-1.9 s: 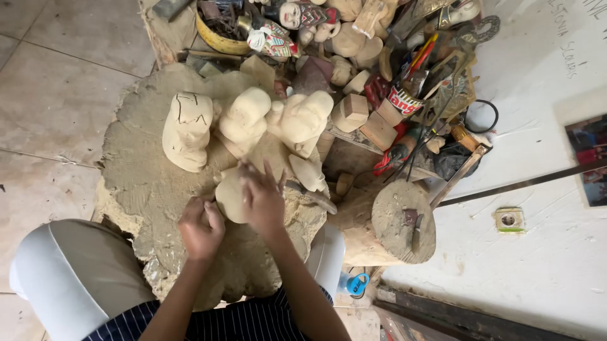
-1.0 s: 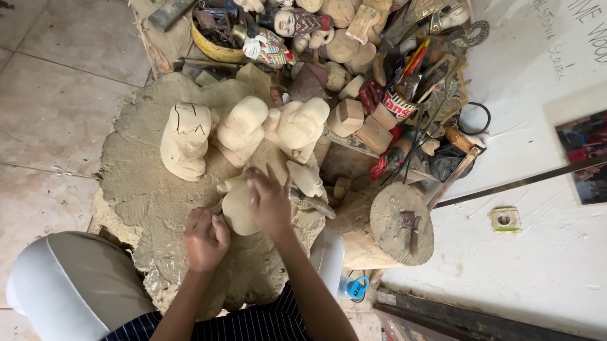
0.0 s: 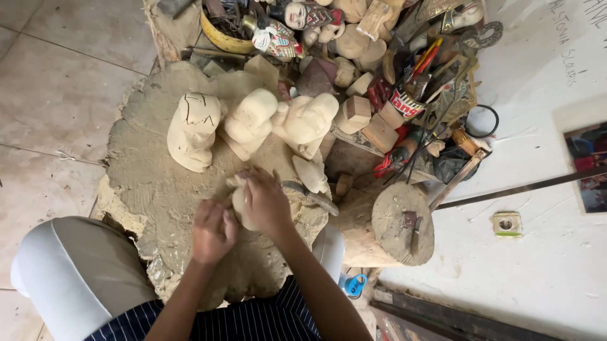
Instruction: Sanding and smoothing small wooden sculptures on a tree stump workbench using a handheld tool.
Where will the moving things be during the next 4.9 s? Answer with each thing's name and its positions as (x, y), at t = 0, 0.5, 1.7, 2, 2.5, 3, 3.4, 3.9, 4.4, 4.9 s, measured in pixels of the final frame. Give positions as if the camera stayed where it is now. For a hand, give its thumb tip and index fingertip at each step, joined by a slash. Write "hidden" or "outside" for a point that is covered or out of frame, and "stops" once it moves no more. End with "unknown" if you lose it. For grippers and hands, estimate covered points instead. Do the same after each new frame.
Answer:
smooth pale wooden figurine: (239, 206) (249, 213) (276, 206) (266, 205) (235, 207) (235, 211) stops
folded dark red sandpaper with blue back: (244, 176) (273, 190) (298, 195) (299, 191) (280, 216) (266, 243) (266, 239) (265, 240) (262, 237) (264, 242)
left hand: (228, 211)/(234, 203) (242, 218)/(245, 215) (291, 211)/(270, 191) (283, 208)/(261, 190) (253, 178)/(242, 158) (273, 197)/(254, 186) (263, 187)/(249, 180) (264, 195)/(248, 185) stops
right hand: (243, 186)/(239, 174) (277, 194)/(268, 188) (300, 200)/(297, 192) (303, 189)/(295, 183) (286, 198)/(275, 216) (265, 233)/(273, 217) (269, 223)/(268, 226) (269, 230)/(267, 232) (268, 231)/(263, 234) (268, 233)/(266, 240)

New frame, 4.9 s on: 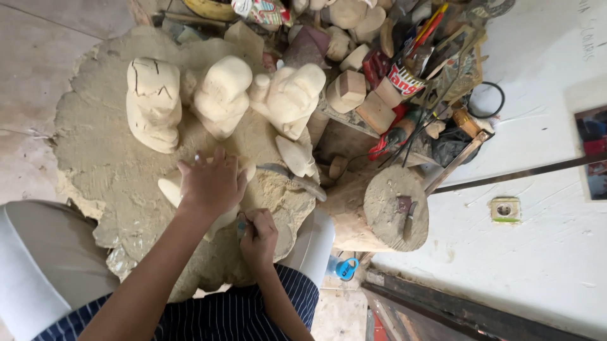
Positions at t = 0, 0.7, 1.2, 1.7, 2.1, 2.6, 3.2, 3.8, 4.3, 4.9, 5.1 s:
smooth pale wooden figurine: (208, 194) (208, 196) (208, 195) (209, 194) (209, 194) (209, 195) (222, 200) (205, 196) stops
folded dark red sandpaper with blue back: (244, 225) (245, 222) (245, 216) (246, 220) (262, 226) (255, 241) (284, 222) (252, 191) (246, 184) (247, 179) (248, 175)
left hand: (244, 172)/(230, 163) (245, 172)/(230, 163) (244, 172)/(230, 163) (245, 173)/(231, 165) (239, 171)/(230, 165) (246, 175)/(228, 162) (246, 182)/(211, 136) (207, 177)/(164, 169) (221, 174)/(211, 160) (218, 172)/(211, 159) (218, 180)/(213, 157)
right hand: (248, 216)/(245, 223) (250, 212)/(249, 219) (249, 209)/(245, 214) (249, 212)/(244, 220) (266, 216)/(265, 221) (257, 233)/(240, 217) (299, 218)/(311, 202) (251, 188)/(252, 172) (251, 169)/(242, 169) (249, 175)/(251, 177) (257, 173)/(257, 169)

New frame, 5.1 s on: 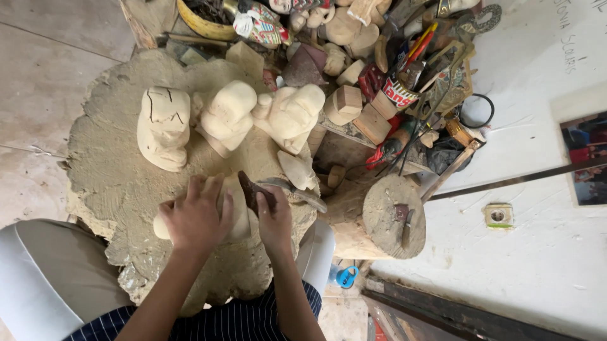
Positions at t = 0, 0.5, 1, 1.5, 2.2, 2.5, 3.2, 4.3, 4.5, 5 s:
folded dark red sandpaper with blue back: (252, 193) (240, 178) (246, 191) (243, 184) (243, 178) (249, 199) (243, 180) (247, 192) stops
right hand: (261, 191)/(261, 187) (241, 182)/(232, 173) (252, 187)/(243, 179) (243, 182)/(239, 175) (244, 175)/(237, 167) (254, 197)/(244, 186) (245, 175)/(237, 169) (249, 189)/(239, 181) stops

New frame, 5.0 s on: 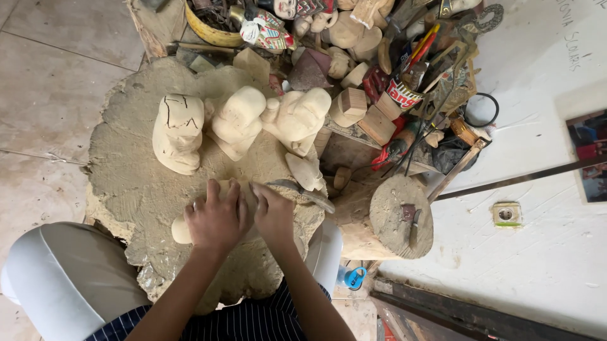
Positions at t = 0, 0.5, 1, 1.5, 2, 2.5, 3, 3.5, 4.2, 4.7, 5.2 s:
smooth pale wooden figurine: (219, 217) (220, 216) (221, 216) (220, 216) (220, 217) (220, 217) (220, 218) (221, 219) (222, 217) (222, 218) (235, 225)
folded dark red sandpaper with blue back: (256, 195) (255, 193) (255, 193) (252, 188) (253, 187) (253, 184) (252, 187) (253, 184) (254, 185) (285, 199) (280, 215)
right hand: (260, 192)/(249, 183) (259, 190)/(251, 183) (259, 190)/(250, 181) (258, 185)/(249, 179) (255, 184)/(249, 178) (256, 186)/(246, 178) (256, 185)/(249, 182) (254, 183)/(249, 178) (254, 185)/(248, 184) (289, 196)/(288, 190) (286, 216)/(268, 194)

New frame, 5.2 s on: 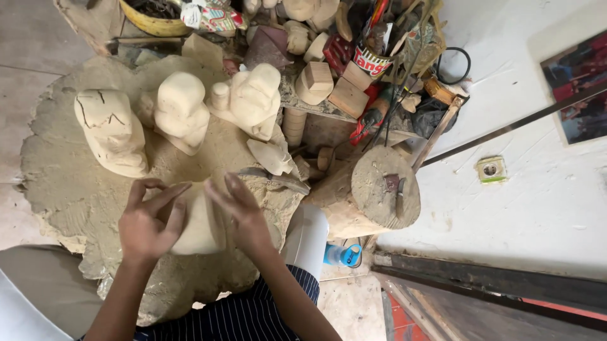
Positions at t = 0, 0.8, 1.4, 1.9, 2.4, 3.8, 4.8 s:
folded dark red sandpaper with blue back: (228, 201) (224, 206) (226, 201) (229, 231) (227, 214) (222, 220) (217, 198)
left hand: (181, 201)/(185, 183) (181, 207)/(182, 187) (184, 208)/(182, 188) (193, 192)/(191, 187) (203, 198)/(198, 179) (199, 200)/(198, 185) (199, 195)/(197, 183)
right hand: (238, 201)/(207, 180) (235, 216)/(208, 182) (222, 199)/(218, 185) (228, 230)/(220, 215) (228, 215)/(219, 200) (232, 221)/(214, 205) (226, 199)/(208, 184)

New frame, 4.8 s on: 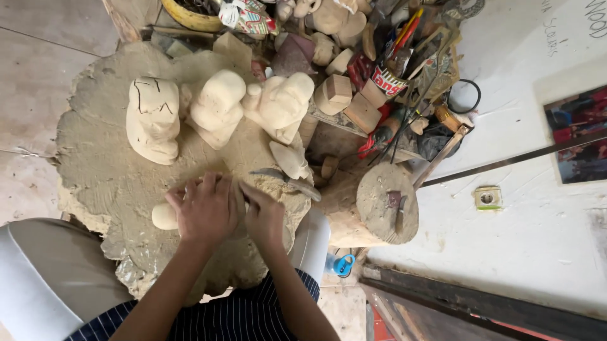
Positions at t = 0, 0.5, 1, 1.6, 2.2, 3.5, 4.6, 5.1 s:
folded dark red sandpaper with blue back: (246, 197) (247, 196) (245, 190) (246, 186) (252, 203) (247, 182) (251, 192) (250, 197)
right hand: (254, 199)/(240, 183) (254, 196)/(240, 183) (252, 190)/(239, 179) (252, 189)/(241, 176) (256, 203)/(245, 192) (251, 183)/(240, 170) (254, 191)/(243, 179) (255, 198)/(245, 183)

